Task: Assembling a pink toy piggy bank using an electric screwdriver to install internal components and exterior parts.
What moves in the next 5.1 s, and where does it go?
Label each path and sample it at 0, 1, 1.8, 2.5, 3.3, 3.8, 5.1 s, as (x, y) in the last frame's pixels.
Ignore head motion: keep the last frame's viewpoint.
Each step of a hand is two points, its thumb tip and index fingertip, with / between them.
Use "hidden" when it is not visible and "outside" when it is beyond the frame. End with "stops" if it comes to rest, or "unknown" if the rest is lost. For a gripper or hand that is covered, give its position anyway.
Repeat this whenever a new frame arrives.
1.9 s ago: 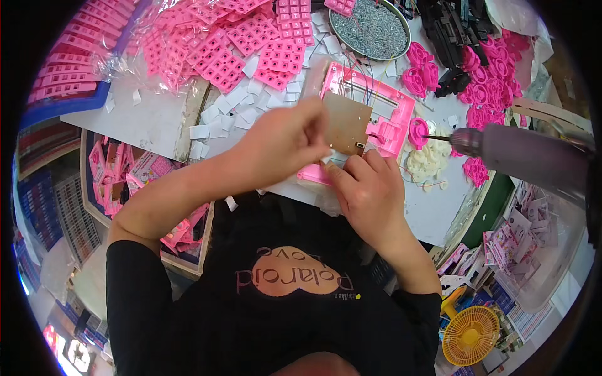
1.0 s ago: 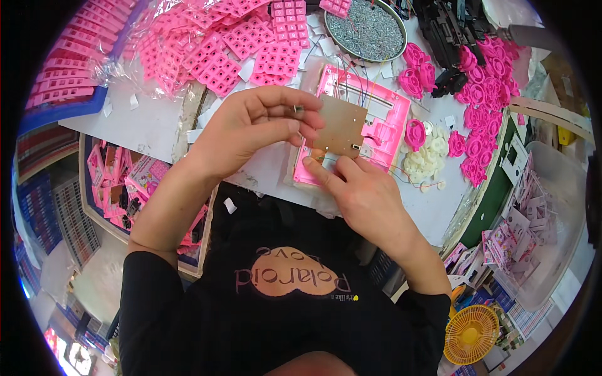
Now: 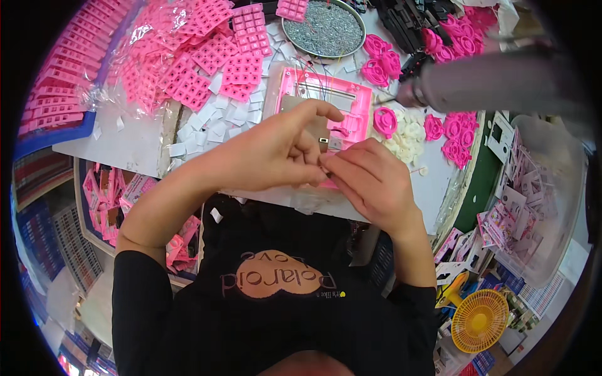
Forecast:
pink toy panel with circuit board: (322, 127) (320, 133) (313, 132) (315, 137) (314, 138) (310, 148) (313, 137)
left hand: (317, 182)/(337, 125) (310, 203)/(336, 189) (299, 75)/(287, 61) (312, 89)/(319, 79) (326, 112)/(325, 106) (323, 130)/(330, 117) (326, 101)/(329, 97)
right hand: (334, 179)/(329, 164) (345, 208)/(346, 180) (328, 99)/(330, 99) (334, 91)/(335, 81) (332, 139)/(339, 137) (339, 137)/(342, 129) (343, 134)/(335, 117)

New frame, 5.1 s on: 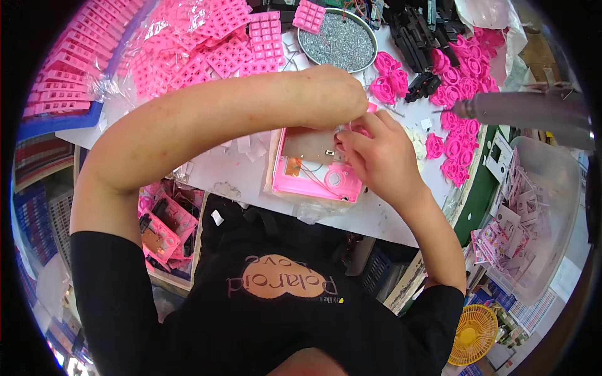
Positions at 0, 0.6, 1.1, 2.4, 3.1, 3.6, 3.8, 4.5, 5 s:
black plastic motor housing: hidden hidden hidden (332, 132) (326, 136) (328, 134) (324, 133) (318, 138) (318, 140)
left hand: (335, 114)/(338, 110) (331, 91)/(327, 83) (325, 117)/(324, 111) (310, 119)/(311, 111) (313, 121)/(316, 116) (302, 132)/(301, 123) (307, 124)/(308, 116) (318, 125)/(310, 118) (321, 122)/(313, 116)
right hand: (349, 148)/(343, 131) (352, 139)/(350, 117) (356, 120)/(355, 97) (340, 153)/(345, 99) (339, 150)/(339, 117) (335, 149)/(329, 122) (335, 148)/(329, 124) (340, 153)/(338, 126) (338, 157)/(337, 125)

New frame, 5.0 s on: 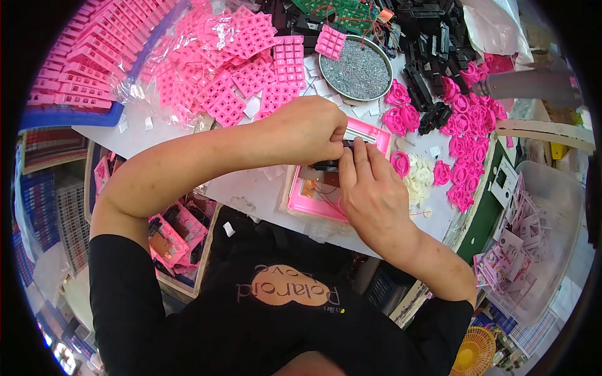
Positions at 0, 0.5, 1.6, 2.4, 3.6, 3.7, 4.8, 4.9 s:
gray electric screwdriver: (531, 85) (527, 144) (499, 227) (492, 217) (458, 216) (453, 217) (526, 71) (526, 71)
black plastic motor housing: (331, 163) (340, 155) (347, 155) (344, 156) (333, 170) (333, 170) (353, 130) (350, 130)
left hand: (335, 147)/(328, 140) (355, 77)/(348, 71) (341, 151)/(342, 137) (327, 182)/(330, 150) (316, 188)/(325, 159) (315, 189)/(325, 160) (322, 166)/(316, 118) (322, 166)/(314, 118)
right hand: (350, 181)/(350, 151) (522, 134)/(526, 97) (449, 215)/(472, 173) (439, 198)/(471, 159) (342, 171)/(359, 153) (341, 171)/(356, 154) (368, 140)/(369, 131) (366, 148)/(369, 131)

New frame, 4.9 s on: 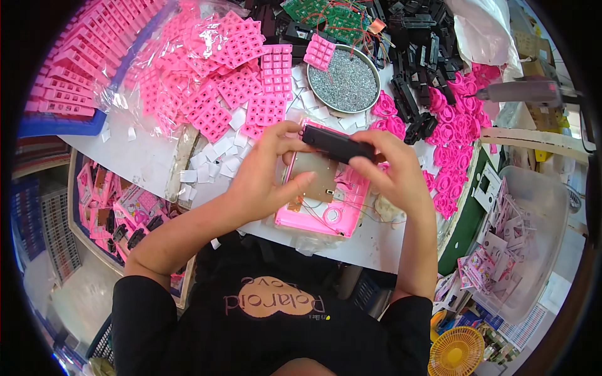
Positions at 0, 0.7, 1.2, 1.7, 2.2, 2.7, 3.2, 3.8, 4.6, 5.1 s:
pink toy panel with circuit board: (326, 180) (326, 180) (326, 180) (328, 181) (330, 179) (330, 179) (330, 179) (328, 182) (148, 228) hidden
gray electric screwdriver: (522, 92) (522, 92) (522, 92) (522, 92) (522, 92) (507, 162) (490, 257) (470, 159) (508, 103) (508, 103)
black plastic motor housing: (339, 145) (327, 174) (341, 152) (342, 144) (350, 147) (350, 147) (350, 147) (355, 148) (127, 196) hidden
left hand: (310, 181)/(303, 133) (302, 194)/(307, 171) (312, 178)/(309, 129) (311, 182)/(323, 139) (344, 99)/(342, 91) (367, 133)/(353, 122) (334, 207)/(339, 200) (331, 164)/(346, 142) (121, 214)/(117, 190) (313, 243)/(331, 215)
right hand: (354, 163)/(357, 145) (349, 195)/(355, 170) (364, 166)/(367, 158) (354, 165)/(361, 144) (525, 142)/(552, 148) (473, 154)/(470, 111) (456, 287)/(468, 228) (420, 130)/(428, 118) (451, 142)/(454, 134) (367, 186)/(369, 180)

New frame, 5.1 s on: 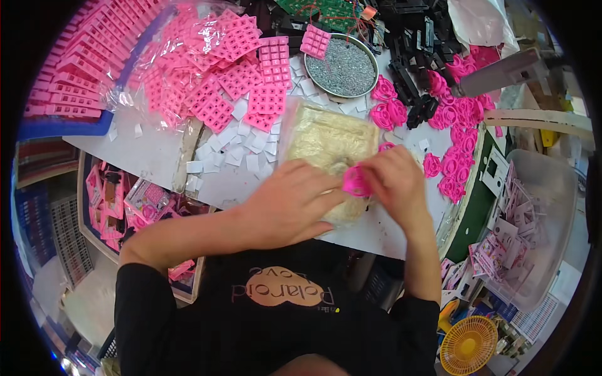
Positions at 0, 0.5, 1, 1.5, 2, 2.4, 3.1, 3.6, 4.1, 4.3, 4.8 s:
round pink knob: (357, 181) (342, 177) stops
pink toy panel with keypad holes: hidden hidden hidden outside (283, 140) (325, 150) (330, 151) (324, 164) (322, 163) (314, 168) (310, 164)
Hello Kitty printed face card: hidden hidden hidden hidden (493, 169) (482, 220) (316, 165) (295, 169) (297, 173) (298, 178) (292, 171)
left hand: (320, 227)/(337, 197) (314, 206)/(330, 177) unknown
right hand: (373, 171)/(374, 164) (356, 178)/(357, 163) (385, 206)/(387, 200) (400, 206)/(405, 201) (481, 171)/(490, 167) (500, 247)/(509, 226) (355, 188)/(374, 147) (323, 192)/(342, 145) (316, 211)/(335, 153) (311, 202)/(328, 147) (309, 196)/(330, 136)

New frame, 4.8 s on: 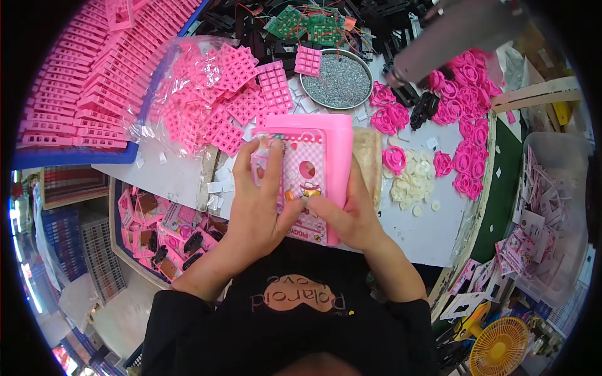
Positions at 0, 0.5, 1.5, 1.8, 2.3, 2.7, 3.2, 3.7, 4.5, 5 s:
pink toy panel with keypad holes: (309, 176) (306, 188) (305, 161) (320, 152) (337, 168) stops
Hello Kitty printed face card: (293, 184) (291, 195) (298, 171) (314, 163) hidden hidden hidden hidden hidden hidden
small white plastic disc: hidden hidden hidden hidden hidden hidden (430, 164) (397, 189) hidden hidden
left hand: (299, 202)/(279, 143) (290, 214)/(295, 158) (241, 120)/(266, 133) (250, 155)/(273, 164) (289, 176)/(298, 164) (282, 206)/(301, 201) (314, 222)/(339, 192) (349, 222)/(354, 210) (309, 186)/(312, 169) (330, 80)/(330, 77)
right hand: (308, 204)/(323, 147) (301, 212)/(315, 163) (324, 219)/(321, 193) (340, 213)/(338, 183) (393, 169)/(382, 144) (364, 209)/(368, 181) (422, 172)/(426, 159) (395, 193)/(399, 179) (357, 181)/(361, 171) (357, 182)/(362, 172)

